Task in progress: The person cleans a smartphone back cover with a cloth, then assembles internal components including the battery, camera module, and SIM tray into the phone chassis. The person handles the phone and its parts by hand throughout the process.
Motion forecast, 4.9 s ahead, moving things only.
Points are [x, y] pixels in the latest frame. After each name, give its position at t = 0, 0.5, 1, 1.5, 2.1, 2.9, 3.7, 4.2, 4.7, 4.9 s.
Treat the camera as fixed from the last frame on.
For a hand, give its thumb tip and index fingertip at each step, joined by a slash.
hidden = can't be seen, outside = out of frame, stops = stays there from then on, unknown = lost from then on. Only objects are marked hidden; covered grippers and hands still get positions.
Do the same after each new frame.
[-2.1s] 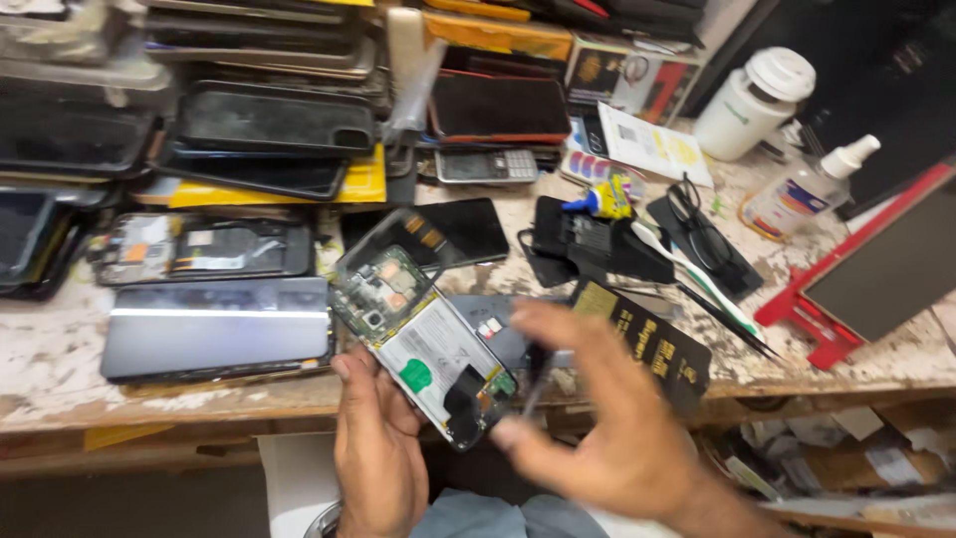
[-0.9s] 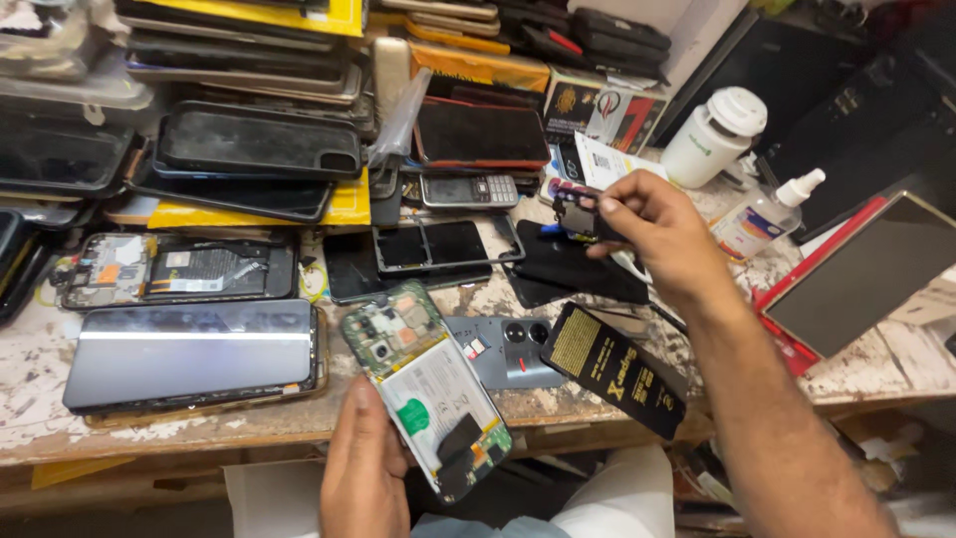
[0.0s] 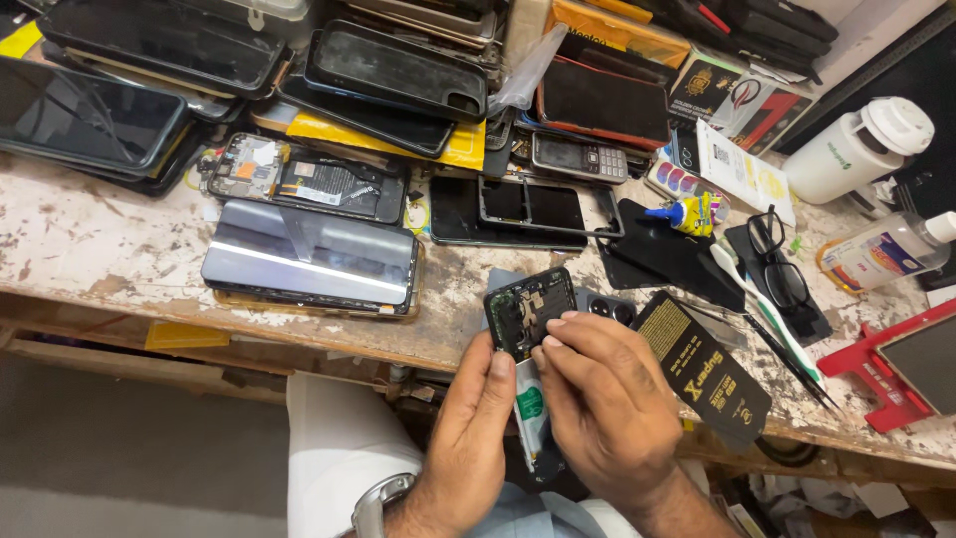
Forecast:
opened smartphone chassis with battery: [538, 377] [529, 379] [521, 401] [511, 418] [472, 397] [493, 330] [500, 328] [487, 313] [468, 321] [457, 322]
small black motherboard cover plate: [535, 312] [525, 316] [525, 340] [520, 353] [473, 320] [462, 270] [465, 272] [447, 258] [424, 268] [412, 271]
grey plastic phone mid-frame: [548, 208] [548, 208] [548, 208] [548, 208] [544, 209] [551, 296] [501, 326] [487, 314] [468, 321] [458, 323]
left hand: [504, 358]/[534, 332] [494, 353]/[523, 339] [523, 370]/[529, 355] [511, 389]/[481, 308] [466, 356]/[440, 278] [451, 312]/[428, 248] [457, 314]/[431, 248] [438, 311]/[421, 249] [420, 321]/[397, 261] [409, 325]/[384, 263]
right hand: [539, 353]/[553, 345] [566, 343]/[584, 293] [570, 328]/[568, 297] [555, 347]/[554, 329] [594, 247]/[598, 234] [562, 398]/[572, 359] [501, 424]/[502, 383] [535, 440]/[517, 425] [519, 433]/[495, 429] [584, 384]/[542, 380]

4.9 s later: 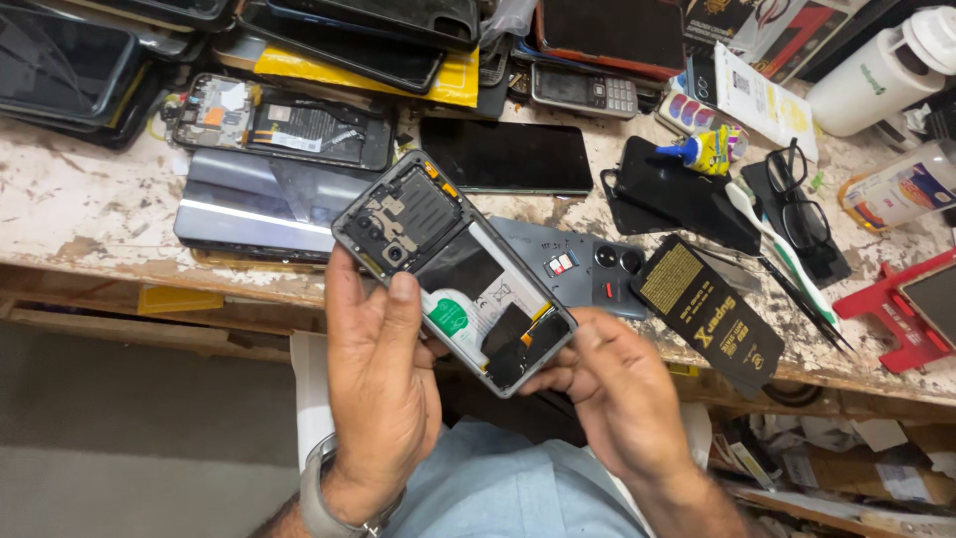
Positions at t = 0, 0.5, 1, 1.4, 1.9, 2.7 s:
opened smartphone chassis with battery: [454, 273] [477, 301] [499, 341] [489, 363] [519, 392] [534, 389]
small black motherboard cover plate: [400, 218] [441, 240] [477, 281] [478, 315] [523, 354] [540, 350]
grey plastic phone mid-frame: [454, 273] [477, 301] [500, 341] [491, 363] [520, 392] [534, 390]
left hand: [401, 278]/[372, 212] [431, 303]/[415, 229] [452, 332]/[461, 271] [449, 358]/[459, 305] [481, 388]/[497, 330] [504, 392]/[524, 328]
right hand: [589, 334]/[546, 331] [576, 330]/[556, 323] [570, 326]/[560, 318] [554, 344]/[541, 326] [589, 352]/[569, 323] [596, 324]/[583, 317]

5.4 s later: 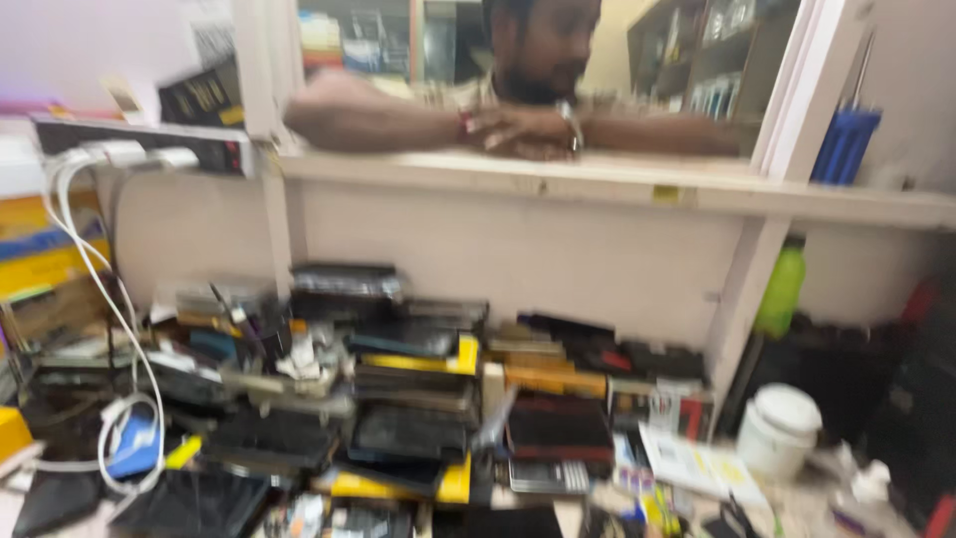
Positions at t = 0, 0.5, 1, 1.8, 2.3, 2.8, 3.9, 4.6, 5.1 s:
small black motherboard cover plate: hidden outside [524, 501] outside outside outside outside outside outside
right hand: [606, 491]/[599, 480] outside outside outside outside outside outside outside outside

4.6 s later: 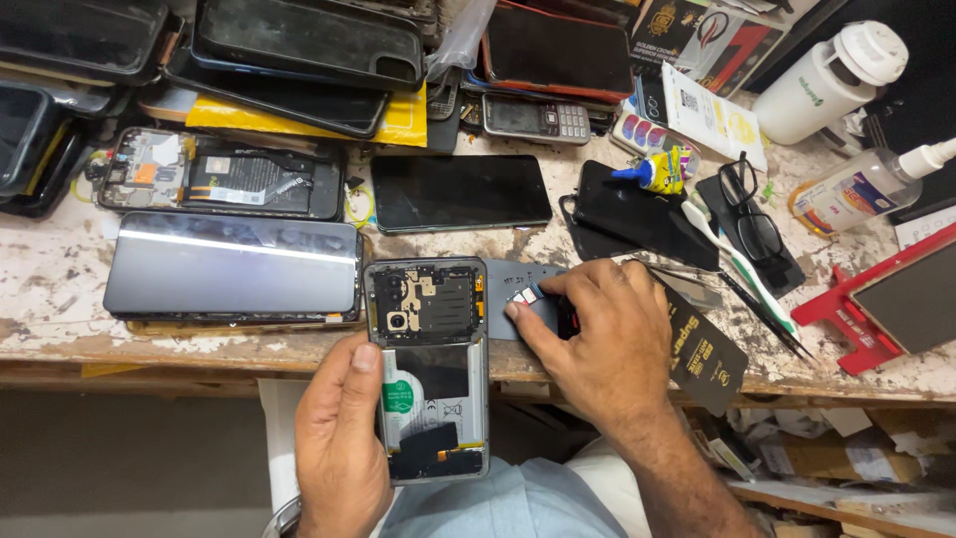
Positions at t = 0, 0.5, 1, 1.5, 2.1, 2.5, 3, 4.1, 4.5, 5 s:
opened smartphone chassis with battery: [427, 369] [427, 371] hidden hidden [524, 320] [523, 324] [524, 321] [525, 326] stops
small black motherboard cover plate: [426, 302] [425, 303] hidden hidden [534, 241] [531, 246] [533, 243] [536, 248] stops
grey plastic phone mid-frame: [427, 369] [427, 371] hidden hidden [524, 320] [523, 324] [524, 321] [525, 326] stops
SIM tray with SIM cards: [524, 297] [522, 294] hidden hidden [558, 285] [556, 296] stops

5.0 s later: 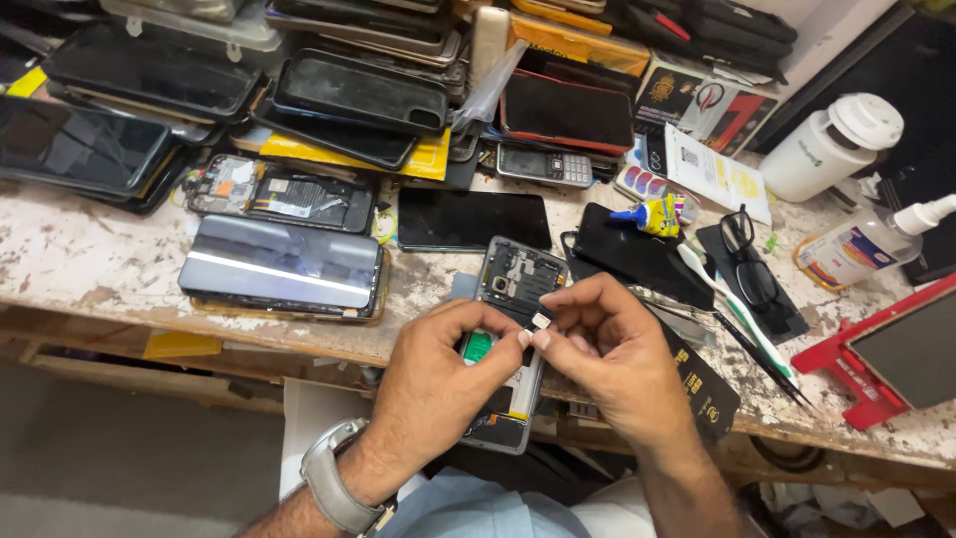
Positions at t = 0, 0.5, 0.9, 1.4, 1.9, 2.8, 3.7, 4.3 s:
opened smartphone chassis with battery: [508, 347] [505, 350] [503, 349] [494, 363] [442, 406] [434, 446] [456, 425] [389, 437]
small black motherboard cover plate: [521, 278] [513, 283] [509, 283] [511, 292] hidden hidden [468, 403] hidden
grey plastic phone mid-frame: [508, 347] [505, 350] [503, 349] [494, 363] [442, 406] [434, 446] [456, 425] [389, 437]
SIM tray with SIM cards: [536, 324] [529, 322] [526, 320] [594, 308] [583, 307] [556, 344] [537, 320] [536, 323]
left hand: [520, 340]/[508, 338] [513, 340]/[503, 346] [511, 339]/[501, 344] [500, 352]/[497, 315] [446, 356]/[535, 352] [448, 395]/[529, 411] [468, 487]/[449, 378] [341, 446]/[449, 423]
right hand: [540, 337]/[548, 306] [532, 342]/[542, 313] [530, 340]/[536, 311] [601, 324]/[617, 296] [586, 324]/[607, 295] [562, 364]/[584, 331] [543, 333]/[549, 308] [543, 336]/[548, 311]

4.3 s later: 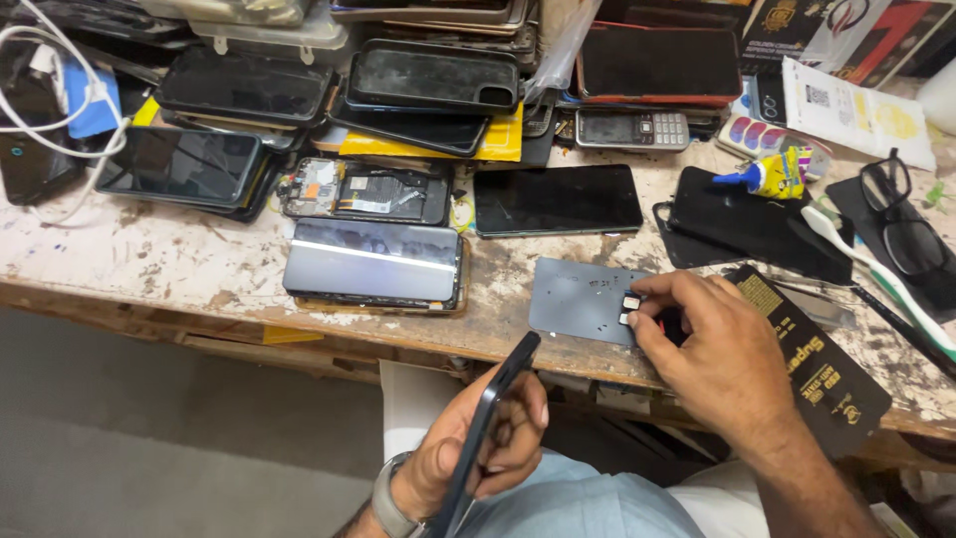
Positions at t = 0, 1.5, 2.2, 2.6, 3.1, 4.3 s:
opened smartphone chassis with battery: [482, 433] [525, 426] [587, 396] [577, 397] stops
grey plastic phone mid-frame: [482, 433] [525, 426] [587, 396] [577, 397] stops
left hand: [437, 447]/[541, 417] [454, 383]/[617, 431] [603, 382]/[592, 343] [574, 372]/[569, 342] [588, 375]/[576, 347] [577, 379]/[569, 342]
right hand: [639, 320]/[642, 293] [616, 405]/[602, 364] [632, 380]/[637, 340] [606, 379]/[616, 321] [616, 370]/[626, 345] [616, 372]/[621, 336]

